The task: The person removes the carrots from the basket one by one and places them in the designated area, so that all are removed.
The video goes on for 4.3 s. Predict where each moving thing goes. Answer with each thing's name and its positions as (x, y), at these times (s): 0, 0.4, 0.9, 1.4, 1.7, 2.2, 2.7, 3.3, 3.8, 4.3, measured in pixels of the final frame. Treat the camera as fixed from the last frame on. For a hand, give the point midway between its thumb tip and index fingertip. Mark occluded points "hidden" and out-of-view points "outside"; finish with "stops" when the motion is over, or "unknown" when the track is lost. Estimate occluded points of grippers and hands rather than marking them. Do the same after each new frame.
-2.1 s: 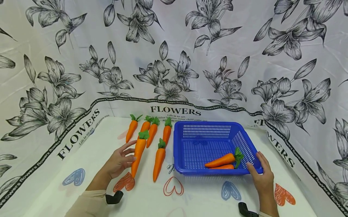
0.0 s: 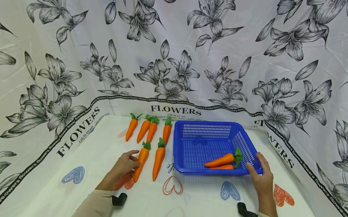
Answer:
left hand: (136, 159) (136, 159) (133, 155) (133, 146) (132, 143) (136, 137) (148, 129) (164, 121) (180, 118) (198, 118)

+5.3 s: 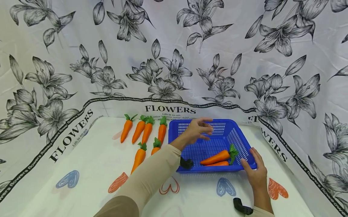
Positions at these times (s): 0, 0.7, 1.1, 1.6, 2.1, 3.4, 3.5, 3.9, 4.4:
orange toy carrot with green leaves: (218, 157) (218, 157) (218, 157) (218, 157) (220, 158) (225, 149) (226, 149) (227, 144) (228, 142)
left hand: (210, 125) (217, 134) (219, 141) (218, 152) (218, 158) (223, 148) (223, 147) (224, 142) (225, 139)

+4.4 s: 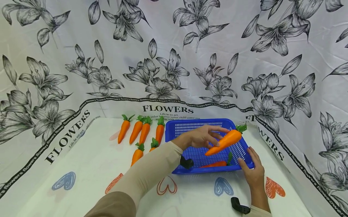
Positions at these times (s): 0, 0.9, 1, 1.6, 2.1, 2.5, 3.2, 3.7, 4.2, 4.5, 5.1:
orange toy carrot with green leaves: (225, 141) (216, 136) (212, 135) (194, 133) (173, 132) (159, 133) (130, 139) (122, 142) (120, 145) (119, 148) (120, 154)
left hand: (222, 139) (211, 133) (207, 133) (189, 130) (166, 129) (151, 131) (122, 138) (114, 142) (112, 145) (110, 147) (112, 152)

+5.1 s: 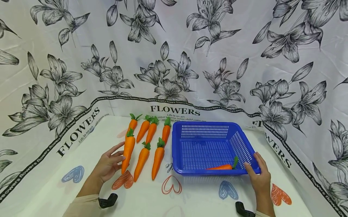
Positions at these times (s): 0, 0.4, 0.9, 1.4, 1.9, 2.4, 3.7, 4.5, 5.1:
orange toy carrot with green leaves: (128, 151) (128, 155) (127, 159) (128, 159) (128, 159) (128, 159) (132, 158) stops
left hand: (121, 149) (121, 154) (120, 159) (120, 161) (120, 161) (121, 162) (119, 146) (123, 132) (135, 122)

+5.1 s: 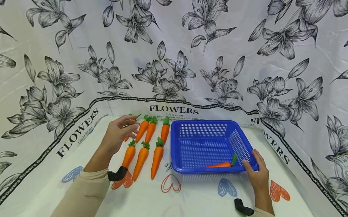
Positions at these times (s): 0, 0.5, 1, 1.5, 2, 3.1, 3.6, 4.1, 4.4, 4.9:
left hand: (133, 121) (146, 117) (162, 116) (177, 116) (190, 120) (206, 125) (214, 130) (221, 136) (222, 143) (223, 154)

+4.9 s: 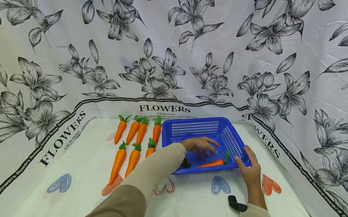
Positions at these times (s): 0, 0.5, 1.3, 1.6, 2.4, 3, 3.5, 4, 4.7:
orange toy carrot with green leaves: (214, 163) (214, 163) (214, 163) (214, 163) (216, 158) (216, 147) (215, 141) (206, 137) (195, 134)
left hand: (215, 151) (216, 159) (214, 163) (215, 163) (215, 156) (214, 144) (212, 138) (203, 132) (191, 128)

